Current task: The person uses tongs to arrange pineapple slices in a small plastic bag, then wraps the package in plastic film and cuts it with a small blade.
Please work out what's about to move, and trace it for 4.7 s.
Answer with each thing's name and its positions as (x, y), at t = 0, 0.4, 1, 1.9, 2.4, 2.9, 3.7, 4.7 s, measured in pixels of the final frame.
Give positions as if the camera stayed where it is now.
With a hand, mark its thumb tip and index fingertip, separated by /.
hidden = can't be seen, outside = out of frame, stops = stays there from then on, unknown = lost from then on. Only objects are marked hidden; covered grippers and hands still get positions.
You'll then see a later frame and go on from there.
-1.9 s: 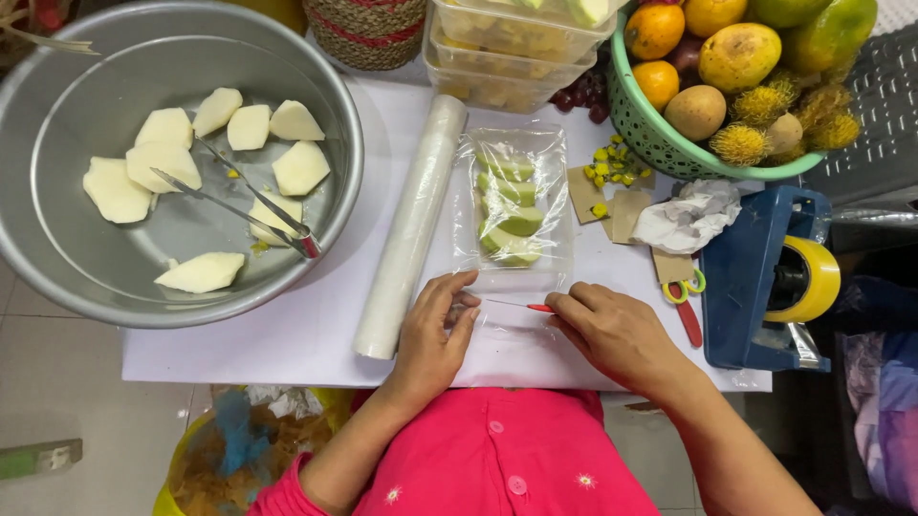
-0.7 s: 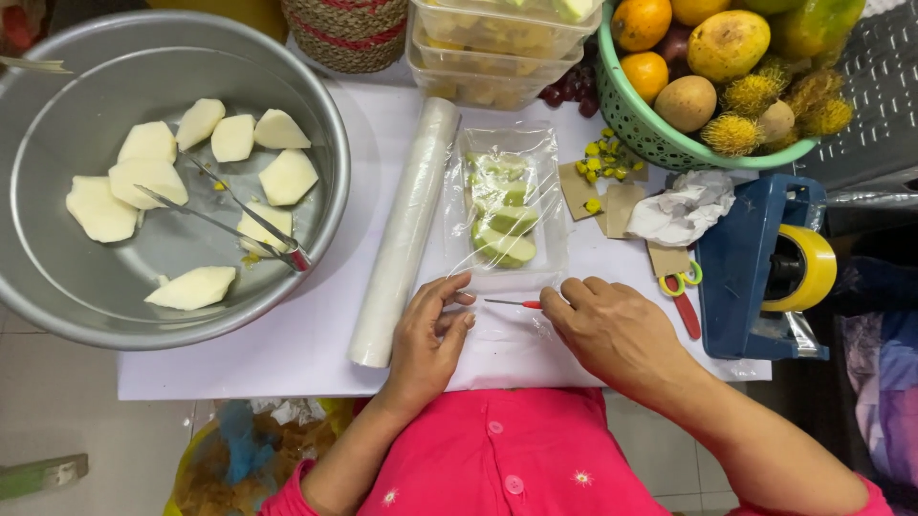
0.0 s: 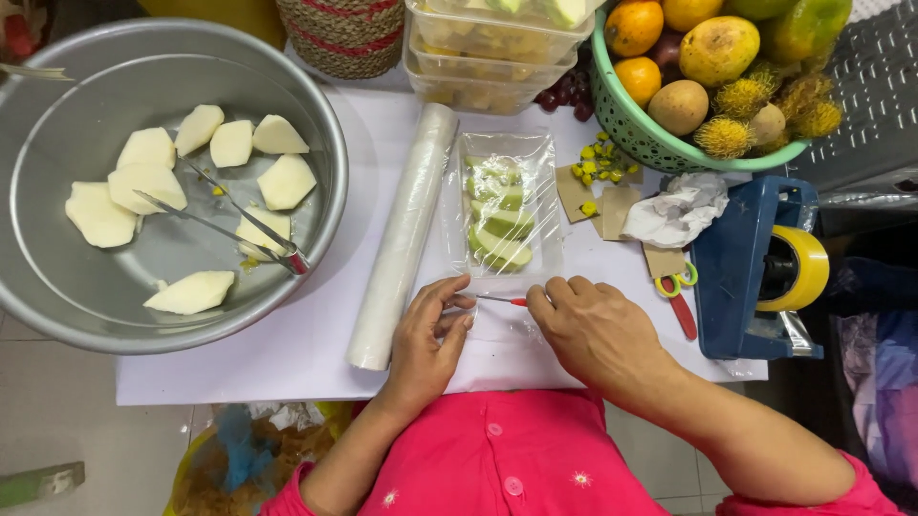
small red-handled knife: (522, 302) (514, 304) (542, 305) (638, 290) (586, 308) (631, 289) (556, 327) (605, 310)
piece of clear plastic film: (499, 315) (495, 314) (507, 319) (510, 316) (510, 318) (507, 315) (509, 316) (523, 314)
left hand: (465, 318)/(464, 277) (465, 317)/(467, 279) (465, 317)/(464, 279) (462, 317)/(460, 278) (469, 317)/(463, 276) (462, 320)/(461, 281) (469, 325)/(458, 286) (544, 327)/(533, 311)
right hand: (550, 313)/(549, 305) (543, 314)/(546, 312) (579, 317)/(573, 307) (683, 308)/(676, 310) (604, 315)/(617, 316) (678, 308)/(666, 305) (559, 313)/(557, 306) (610, 324)/(592, 303)

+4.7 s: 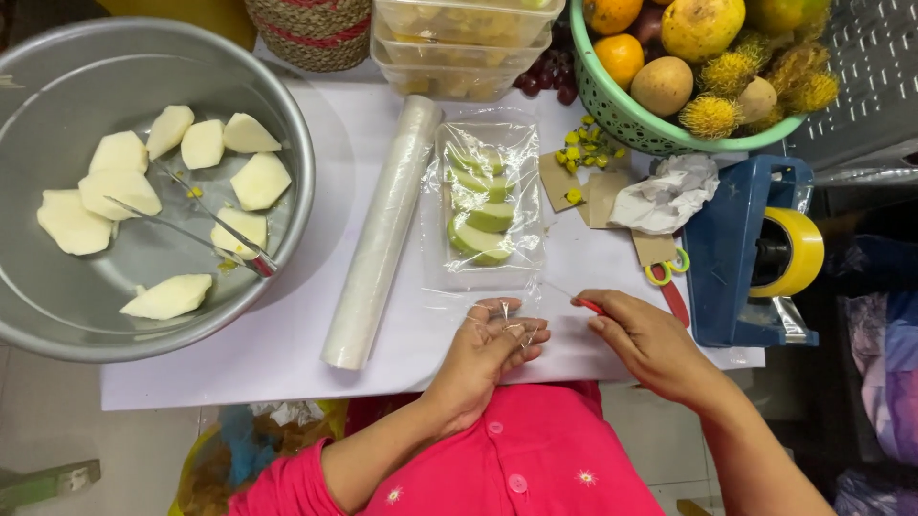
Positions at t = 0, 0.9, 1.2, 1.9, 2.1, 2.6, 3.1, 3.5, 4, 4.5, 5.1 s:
small red-handled knife: (590, 305) (570, 312) (557, 306) (584, 311) (582, 310) (587, 314) (579, 306) (605, 328) (572, 224) (575, 216) (545, 308)
piece of clear plastic film: (505, 312) (512, 319) (509, 316) (507, 316) (508, 313) (506, 309) (497, 302) (476, 317) (478, 342) stops
left hand: (525, 326)/(516, 308) (525, 327)/(530, 312) (525, 330)/(529, 313) (524, 333)/(532, 310) (524, 333)/(536, 312) (528, 328)/(537, 310) (517, 333)/(528, 312) (494, 356)/(502, 343) (469, 382)/(475, 392) (465, 316)/(431, 286) (452, 315)/(434, 291)
right hand: (593, 320)/(577, 298) (591, 320)/(555, 311) (566, 305)/(539, 304) (573, 300)/(533, 301) (565, 300)/(535, 305) (576, 304)/(539, 304) (576, 296)/(541, 299) (613, 339)/(578, 329) (540, 225)/(559, 234) (551, 217)/(560, 225) (558, 316)/(551, 305)

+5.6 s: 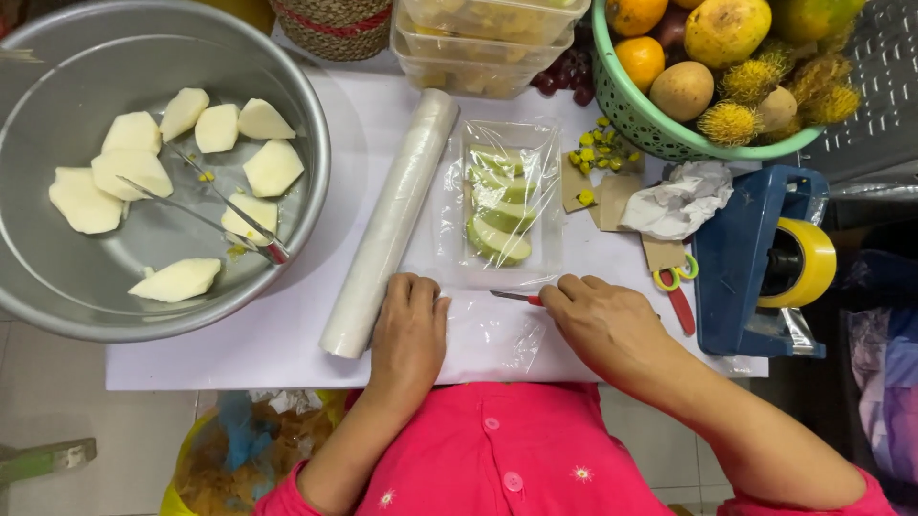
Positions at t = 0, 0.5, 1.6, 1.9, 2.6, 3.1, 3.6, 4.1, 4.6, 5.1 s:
small red-handled knife: (535, 300) (527, 301) (532, 307) (528, 312) (510, 302) (508, 300) (505, 299) (630, 218) (597, 227) (596, 238)
roll of plastic film: (390, 224) (390, 219) (357, 172) stops
piece of clear plastic film: (501, 333) (501, 333) (501, 333) (480, 341) (460, 329) (465, 339) (462, 330) (465, 330) (477, 344) (477, 344)
left hand: (443, 300)/(434, 296) (428, 291)/(390, 257) (448, 310)/(412, 296) (444, 310)/(431, 308) (465, 334)/(425, 276) (467, 319)/(464, 289) (472, 316)/(476, 285) (469, 325)/(473, 288) (455, 344)/(450, 304) (412, 351)/(401, 309)
right hand: (558, 307)/(562, 310) (551, 305)/(556, 314) (553, 312)/(550, 312) (551, 317)/(550, 319) (545, 305)/(534, 303) (547, 302)/(538, 304) (543, 301)/(540, 305) (643, 248)/(640, 214) (605, 252)/(604, 226) (627, 229)/(623, 217)

